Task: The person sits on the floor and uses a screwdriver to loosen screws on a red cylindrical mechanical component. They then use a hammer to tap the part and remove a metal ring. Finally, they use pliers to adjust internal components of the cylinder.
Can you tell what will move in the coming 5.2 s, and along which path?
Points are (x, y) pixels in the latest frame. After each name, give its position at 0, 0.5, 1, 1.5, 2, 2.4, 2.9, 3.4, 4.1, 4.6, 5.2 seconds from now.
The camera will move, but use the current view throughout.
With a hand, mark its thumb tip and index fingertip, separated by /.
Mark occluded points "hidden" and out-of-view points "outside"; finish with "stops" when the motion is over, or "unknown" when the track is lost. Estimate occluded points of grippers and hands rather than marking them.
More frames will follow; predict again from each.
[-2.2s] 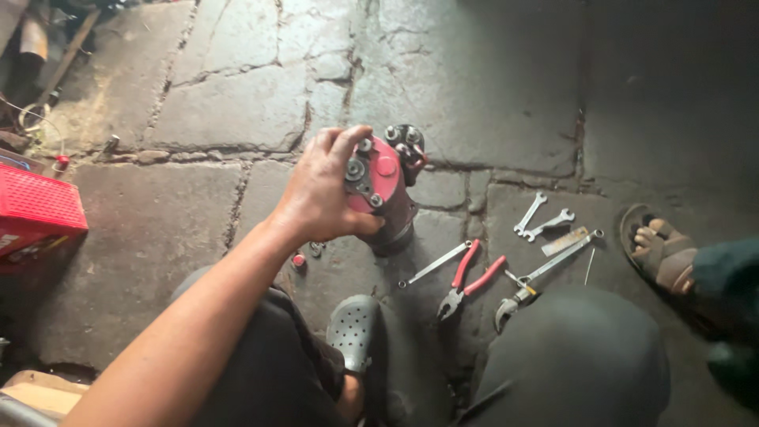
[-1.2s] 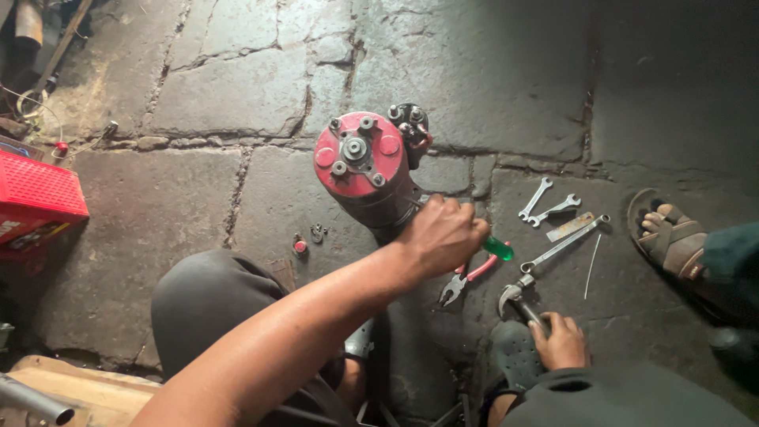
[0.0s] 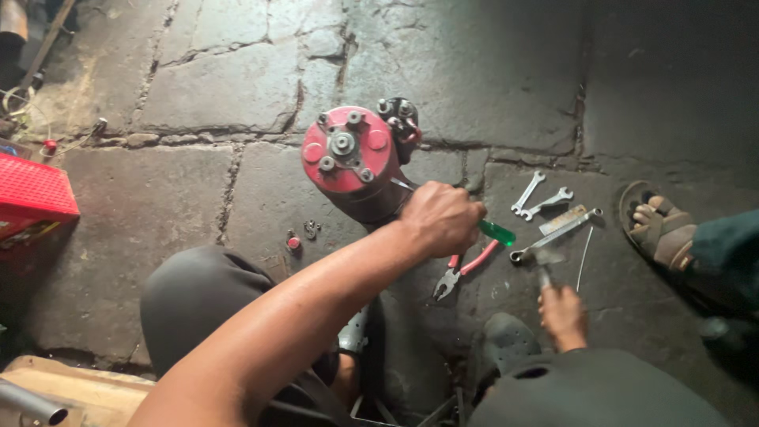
green-handled screwdriver: (478, 222) (468, 224) (464, 224) (462, 226) (458, 225) (445, 229) (449, 230) (448, 231) (440, 233) (433, 235) (423, 227)
claw hammer: (544, 270) (521, 273) (512, 273) (506, 274) (501, 271) (502, 282) (496, 277) (494, 275) (477, 268) (470, 266) (469, 264)
left hand: (469, 229)/(467, 223) (463, 226)/(454, 225) (461, 224)/(449, 226) (456, 222)/(446, 225) (450, 226)/(441, 226) (435, 224)/(430, 224) (439, 222)/(433, 225) (439, 224)/(434, 226) (431, 225)/(427, 228) stops
right hand: (545, 286)/(545, 298) (529, 273)/(513, 291) (527, 278)/(513, 297) (518, 273)/(505, 293) (514, 274)/(502, 293) (511, 280)/(500, 298) (504, 274)/(494, 292) (500, 270)/(491, 288) (488, 267)/(480, 287) (478, 263)/(472, 285) (476, 260)/(471, 281)

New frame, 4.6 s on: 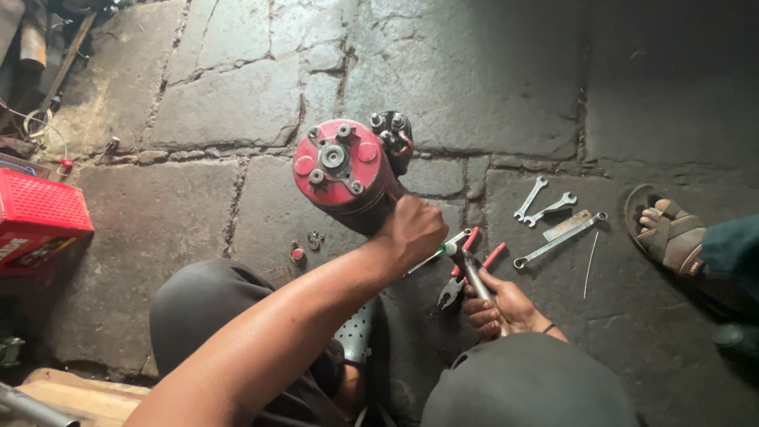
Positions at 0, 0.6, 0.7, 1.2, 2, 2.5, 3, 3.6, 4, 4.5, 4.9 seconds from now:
green-handled screwdriver: (434, 244) (424, 236) (428, 242) (421, 234) (422, 231) (442, 240) (444, 241) (446, 238) (445, 240) (443, 242) (483, 286)
claw hammer: (472, 274) (471, 272) (476, 279) (469, 283) (469, 271) (471, 283) (479, 282) (466, 273) (479, 274) (483, 270) (543, 290)
left hand: (432, 235)/(426, 239) (430, 236)/(423, 241) (429, 236)/(422, 240) (428, 236)/(421, 241) (430, 230)/(421, 236) (434, 235)/(429, 237) (438, 232)/(432, 234) (437, 231)/(430, 233) (439, 232)/(432, 234) (439, 235)/(432, 238) (473, 279)/(467, 279)
right hand: (481, 271)/(476, 293) (479, 267)/(475, 289) (479, 269)/(475, 292) (471, 270)/(468, 293) (475, 264)/(468, 285) (475, 275)/(470, 296) (485, 272)/(477, 295) (472, 262)/(467, 284) (485, 270)/(479, 291) (496, 270)/(485, 292) (539, 277)/(530, 291)

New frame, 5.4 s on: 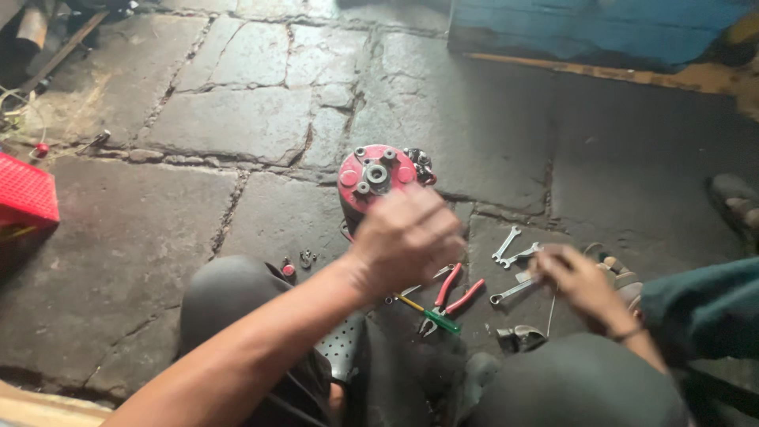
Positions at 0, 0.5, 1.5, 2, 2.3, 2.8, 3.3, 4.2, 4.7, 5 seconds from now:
red round end cap: (376, 176) (398, 161) (312, 89) (345, 101) (352, 104) (353, 103) (361, 89) stops
left hand: (453, 247)/(443, 227) (412, 207)/(375, 111) (268, 90)/(338, 76) (293, 92)/(358, 85) (303, 92)/(365, 85) (309, 91)/(365, 84) (348, 103)/(378, 120) (319, 85)/(366, 87) (333, 91)/(377, 115) (325, 88)/(373, 97)
right hand: (553, 252)/(539, 250) (409, 197)/(422, 117) (435, 101)/(426, 111) (417, 151)/(380, 106) (408, 152)/(360, 108) (398, 151)/(360, 114) (395, 171)/(370, 119) (392, 163)/(352, 111) (380, 164)/(381, 89) (405, 150)/(369, 97)

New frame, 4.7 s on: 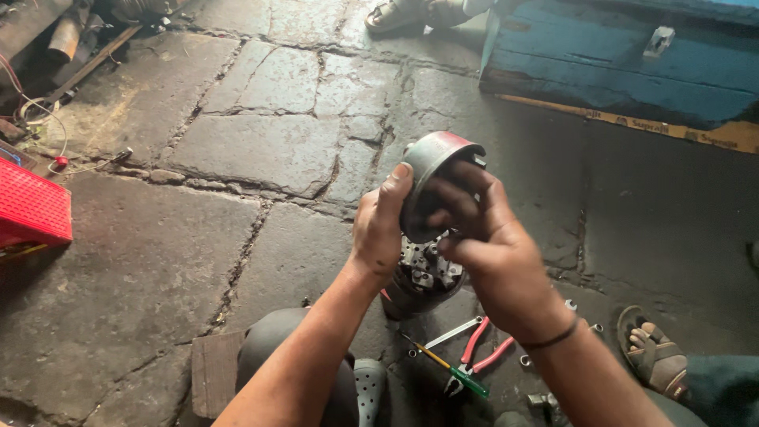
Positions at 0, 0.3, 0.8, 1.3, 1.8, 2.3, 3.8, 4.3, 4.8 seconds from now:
red round end cap: (439, 184) (439, 188) (430, 192) (427, 194) (426, 191) (414, 176) (394, 170) (271, 267) (248, 359)
cylindrical starter motor body: (421, 275) (421, 275) (421, 275) (421, 275) (421, 275) (421, 275) (421, 275) (382, 292) (344, 284)
left hand: (397, 167)/(434, 191) (389, 163)/(433, 173) (371, 160)/(427, 154) (367, 158)/(426, 156) (369, 155)/(421, 152) (355, 151)/(399, 148) (338, 160)/(368, 149) (253, 262)/(261, 262) (271, 368)/(231, 360)
right hand: (440, 251)/(449, 174) (465, 236)/(440, 184) (423, 225)/(422, 181) (416, 239)/(410, 204) (416, 248)/(409, 214) (441, 218)/(432, 186) (448, 230)/(446, 228) (414, 270)/(417, 239) (415, 269)/(422, 240)

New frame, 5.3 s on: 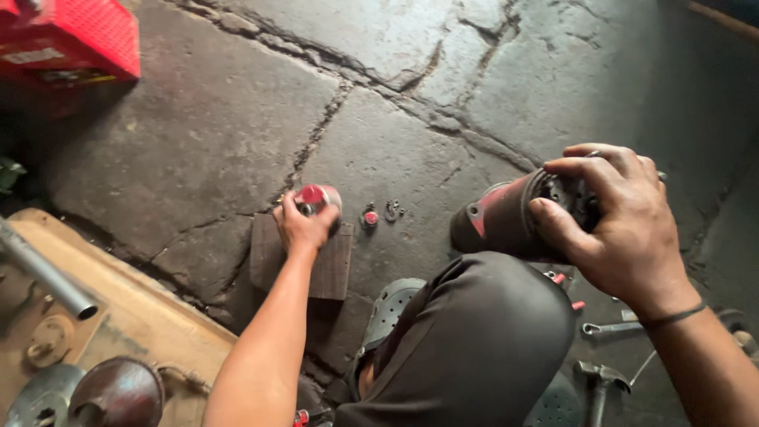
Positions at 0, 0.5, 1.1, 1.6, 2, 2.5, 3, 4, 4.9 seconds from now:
red round end cap: (318, 204) (356, 175) (349, 152) hidden hidden hidden (362, 151) stops
cylindrical starter motor body: (530, 216) (543, 176) (621, 170) (668, 192) outside outside (706, 239) (657, 195) (652, 202)
left hand: (333, 208)/(297, 192) (329, 155)/(346, 176) (352, 142)/(343, 154) (575, 130)/(555, 111) (686, 216)/(667, 194) (633, 190)/(616, 144) (594, 164)/(569, 123) (578, 109)/(557, 123) (588, 115)/(560, 117)
right hand: (542, 208)/(556, 171) (536, 216)/(550, 174) (520, 193)/(544, 157) (567, 192)/(600, 144) (615, 205)/(627, 176) (625, 186)/(621, 167) (657, 211)/(676, 181) (655, 198)/(656, 166) (743, 182)/outside

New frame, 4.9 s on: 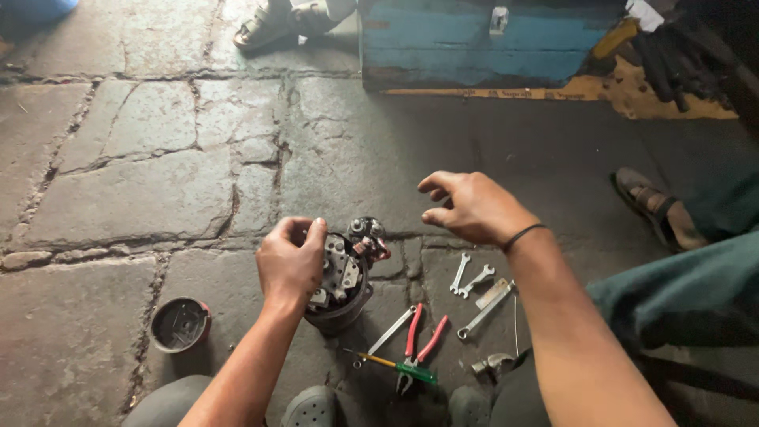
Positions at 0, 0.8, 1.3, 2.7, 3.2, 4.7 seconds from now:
cylindrical starter motor body: (337, 281) (329, 284) (345, 275) (345, 275) (345, 278) (340, 265)
large silver ring spanner: (486, 311) (486, 311) (478, 311) (420, 275) (438, 241) (422, 237)
left hand: (321, 220)/(311, 225) (313, 240)/(304, 242) (324, 236)/(320, 233) (334, 226)/(323, 226) (334, 229)/(323, 227) (350, 226)/(312, 223)
right hand: (425, 216)/(422, 187) (477, 334)/(475, 334) (463, 320)/(484, 321) (419, 263)/(422, 281) (435, 234)/(431, 250) (415, 234)/(432, 243)

